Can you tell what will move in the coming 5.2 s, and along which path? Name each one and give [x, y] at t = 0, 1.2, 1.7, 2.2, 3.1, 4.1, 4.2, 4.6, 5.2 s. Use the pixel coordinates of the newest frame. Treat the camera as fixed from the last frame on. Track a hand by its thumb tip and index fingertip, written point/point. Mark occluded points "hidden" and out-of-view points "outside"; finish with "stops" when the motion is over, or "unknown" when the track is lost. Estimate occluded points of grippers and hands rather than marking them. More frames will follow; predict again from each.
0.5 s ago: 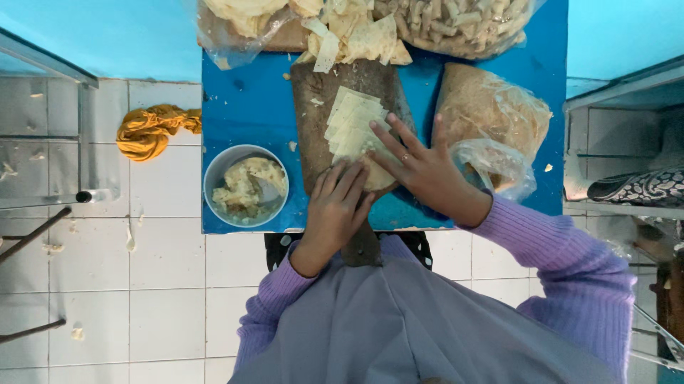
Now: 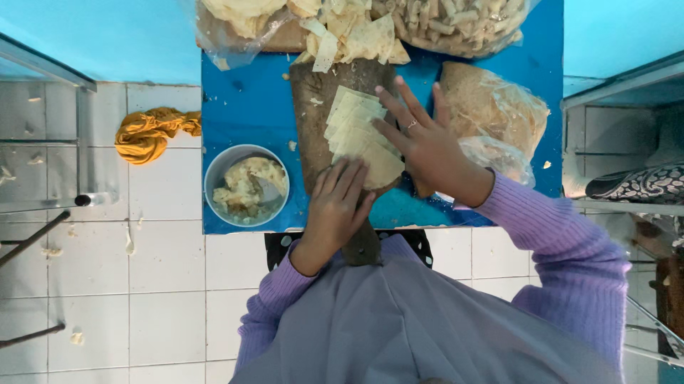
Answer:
left hand: [371, 195]/[364, 167] [366, 183]/[359, 154] [363, 181]/[358, 152] [363, 181]/[355, 151] [360, 180]/[353, 149] [353, 158]/[332, 125] [348, 157]/[331, 126] [355, 176]/[340, 166] [339, 171]/[333, 169]
right hand: [403, 144]/[378, 124] [404, 136]/[373, 114] [394, 122]/[368, 106] [385, 119]/[370, 102] [389, 104]/[356, 92] [383, 80]/[349, 66] [397, 81]/[362, 55] [490, 180]/[494, 164] [472, 177]/[486, 172]

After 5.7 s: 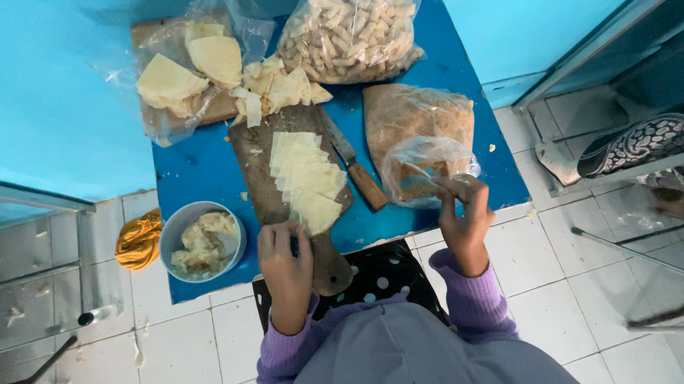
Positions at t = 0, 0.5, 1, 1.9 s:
small white plastic spoon: [430, 179] [435, 184] [356, 210] [445, 195]
right hand: [447, 184]/[461, 178] [462, 187]/[484, 181] [389, 208]/[406, 197] [469, 196]/[492, 185]

